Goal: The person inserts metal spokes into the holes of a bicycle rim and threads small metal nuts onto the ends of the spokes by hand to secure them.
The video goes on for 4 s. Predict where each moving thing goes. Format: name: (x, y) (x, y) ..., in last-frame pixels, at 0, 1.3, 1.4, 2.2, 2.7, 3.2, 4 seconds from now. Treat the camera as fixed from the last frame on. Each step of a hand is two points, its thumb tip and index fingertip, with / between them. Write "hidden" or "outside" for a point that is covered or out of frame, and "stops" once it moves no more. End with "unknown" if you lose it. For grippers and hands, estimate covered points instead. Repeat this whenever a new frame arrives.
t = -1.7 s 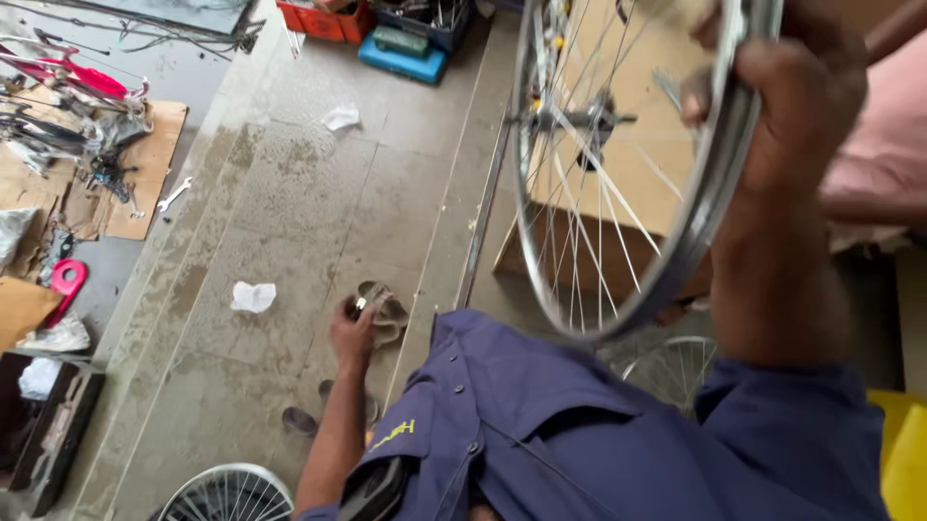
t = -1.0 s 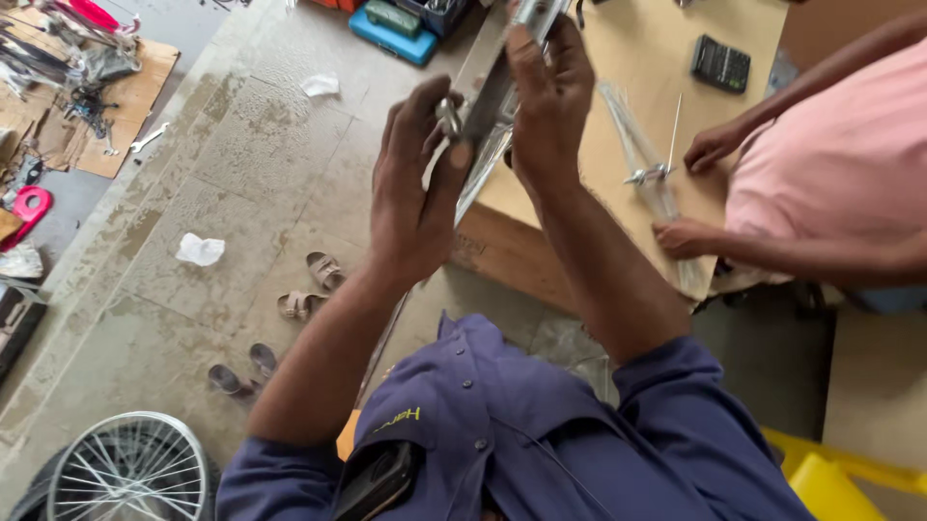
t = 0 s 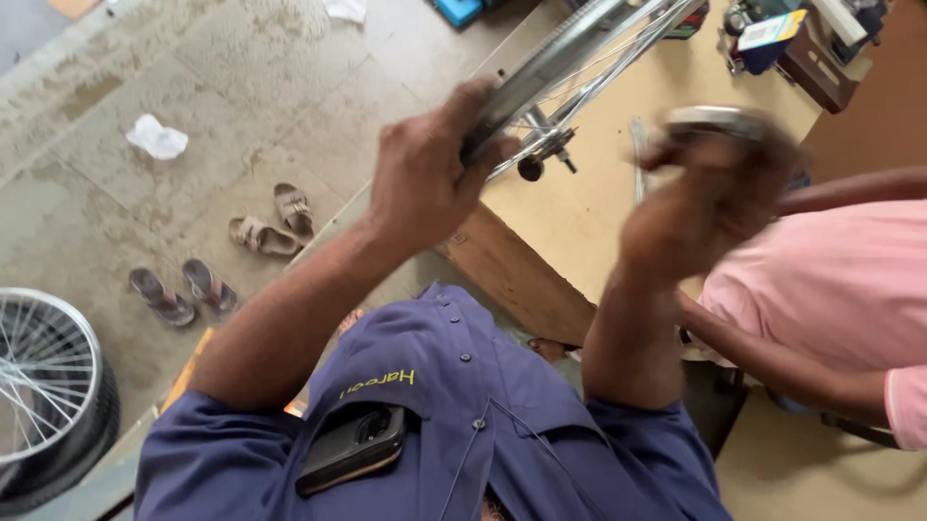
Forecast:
silver spoked bicycle wheel: (539, 123) (579, 126) (578, 126) (571, 130) (583, 115) (574, 117) (596, 107)
round metal spoke key: (716, 123) (567, 113) (565, 111) (552, 118) (564, 139) (616, 114) (701, 73)
left hand: (512, 133)/(491, 80) (505, 160)/(481, 100) (502, 160)/(482, 103) (503, 168)/(480, 112) (523, 190)/(504, 133) (538, 204)/(507, 150) (504, 231)/(495, 178)
right hand: (724, 142)/(742, 119) (538, 125)/(568, 118) (540, 127)/(565, 118) (529, 143)/(555, 127) (575, 145)/(575, 96) (550, 161)/(554, 100) (728, 102)/(723, 77)

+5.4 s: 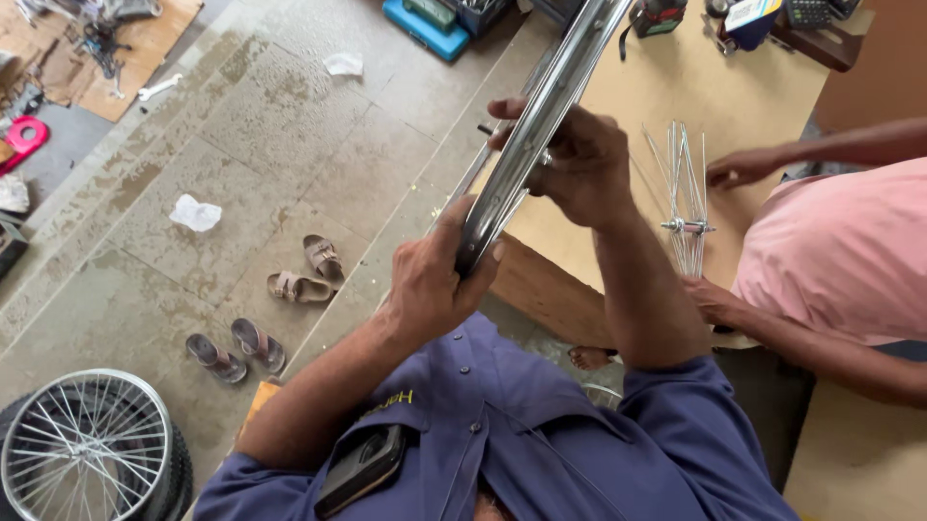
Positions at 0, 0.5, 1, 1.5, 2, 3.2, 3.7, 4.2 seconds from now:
silver spoked bicycle wheel: (527, 145) (523, 151) (522, 155) (533, 139) (508, 157) (572, 146) (570, 114) (421, 139)
left hand: (495, 246)/(472, 193) (498, 246)/(474, 189) (501, 245)/(479, 189) (479, 264)/(453, 222) (495, 251)/(462, 203) (319, 230)/(347, 226) (275, 275)/(273, 277) (267, 257)/(255, 256)
right hand: (518, 166)/(517, 107) (534, 150)/(535, 123) (532, 164)/(530, 119) (594, 95)/(579, 82) (535, 158)/(527, 141) (646, 202)/(635, 197) (637, 184)/(629, 175) (455, 149)/(452, 153)

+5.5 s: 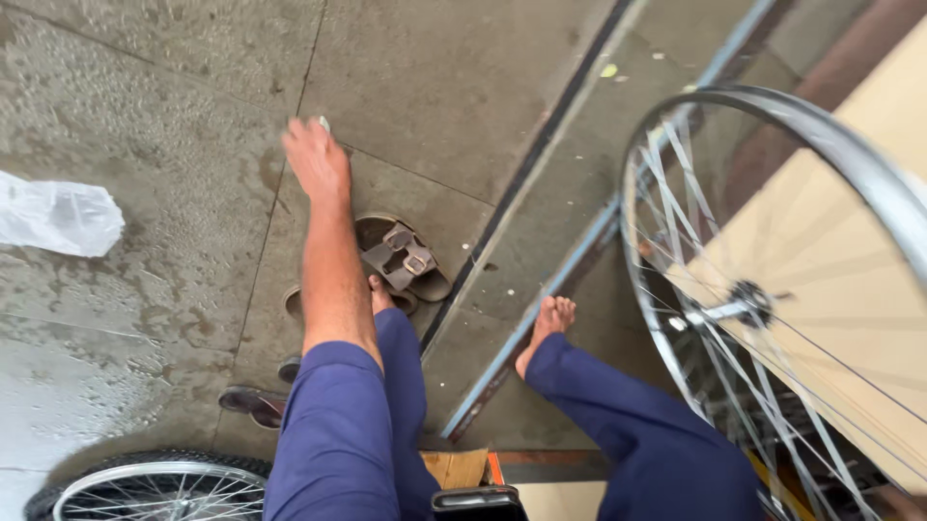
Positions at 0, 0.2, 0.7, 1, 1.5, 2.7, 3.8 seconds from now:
silver spoked bicycle wheel: (731, 308) (704, 325) (646, 395) outside outside hidden hidden
round metal spoke key: (322, 126) (426, 244) (521, 438) outside outside outside hidden
left hand: (323, 129)/(318, 125) (443, 240)/(415, 221) (530, 444)/(526, 438) outside outside unknown
right hand: (751, 439)/(779, 441) (754, 449)/(782, 452) (660, 416)/(667, 390) outside outside outside unknown

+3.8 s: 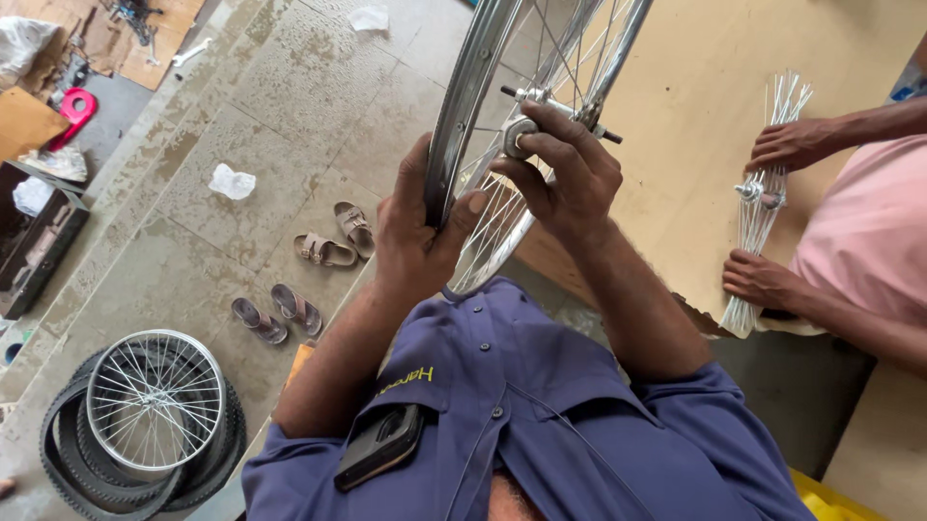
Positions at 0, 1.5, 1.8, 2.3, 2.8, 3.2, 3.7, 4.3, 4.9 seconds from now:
silver spoked bicycle wheel: (558, 113) (532, 105) (531, 111) (537, 113) (521, 110) (525, 127) (525, 121) stops
round metal spoke key: (520, 137) (519, 136) (502, 126) (510, 133) (531, 144) (546, 153) hidden hidden hidden
left hand: (481, 195)/(436, 131) (466, 190)/(412, 130) (476, 200)/(427, 137) (477, 204)/(429, 138) (505, 224)/(441, 137) (528, 227)/(448, 136) (529, 226)/(445, 134) (527, 225)/(442, 133) (528, 223)/(441, 127)
right hand: (491, 162)/(525, 140) (495, 158)/(519, 143) (488, 153)/(505, 129) (488, 162)/(509, 138) (515, 119)/(487, 103) (488, 130)/(528, 120) (517, 152)/(503, 107) (536, 144)/(528, 108) (543, 133)/(532, 94)

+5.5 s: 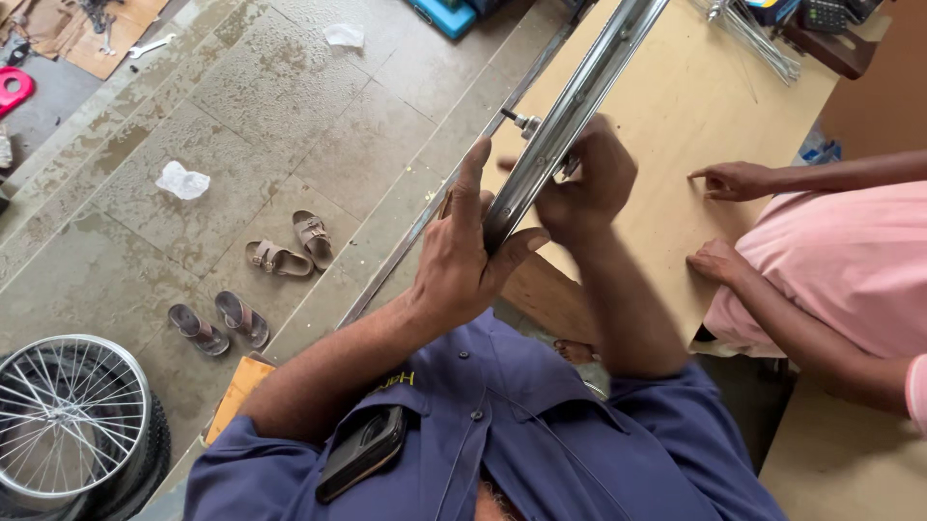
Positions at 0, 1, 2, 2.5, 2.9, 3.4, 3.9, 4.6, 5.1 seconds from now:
left hand: (541, 240)/(467, 142) (514, 251)/(470, 187) (534, 227)/(499, 169) (540, 227)/(503, 174) (537, 228)/(497, 177) (536, 232)/(499, 188) (533, 231)/(499, 199) (535, 233)/(498, 193) (535, 240)/(504, 202)
right hand: (508, 156)/(544, 134) (565, 117)/(577, 99) (588, 139)/(583, 112) (541, 156)/(556, 103) (531, 173)/(558, 136) (522, 137)/(546, 118) (546, 173)/(536, 133) (559, 174)/(539, 127) (520, 147)/(514, 116)

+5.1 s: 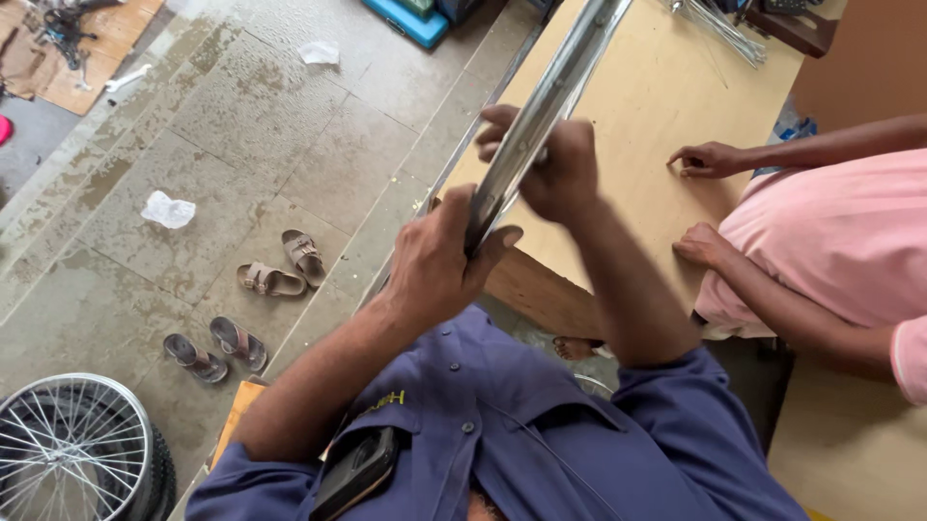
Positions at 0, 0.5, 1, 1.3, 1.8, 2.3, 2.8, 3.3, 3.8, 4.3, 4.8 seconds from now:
silver spoked bicycle wheel: (527, 142) (523, 129) (527, 128) (516, 114) (507, 118) (516, 118) (521, 134) (522, 137) (506, 134) (520, 144) (503, 129)
round metal spoke key: (539, 144) (541, 146) (490, 132) hidden hidden hidden (493, 124) (486, 130) (498, 136) (509, 140) (519, 145)
left hand: (516, 233)/(482, 198) (510, 226)/(474, 190) (502, 213)/(433, 149) (481, 210)/(467, 106) (458, 215)/(462, 103) (457, 215)/(452, 113) (443, 197)/(433, 96) (449, 206)/(444, 110) (462, 221)/(428, 105) (478, 236)/(459, 113) (478, 223)/(445, 110)
right hand: (495, 141)/(486, 110) (518, 177)/(516, 127) (509, 161)/(549, 89) (488, 155)/(510, 85) (495, 131)/(488, 105) (501, 121)/(499, 110) (484, 142)/(503, 126) (483, 152)/(495, 130) (492, 166)/(473, 109) (478, 134)/(529, 146) (506, 149)/(500, 123)

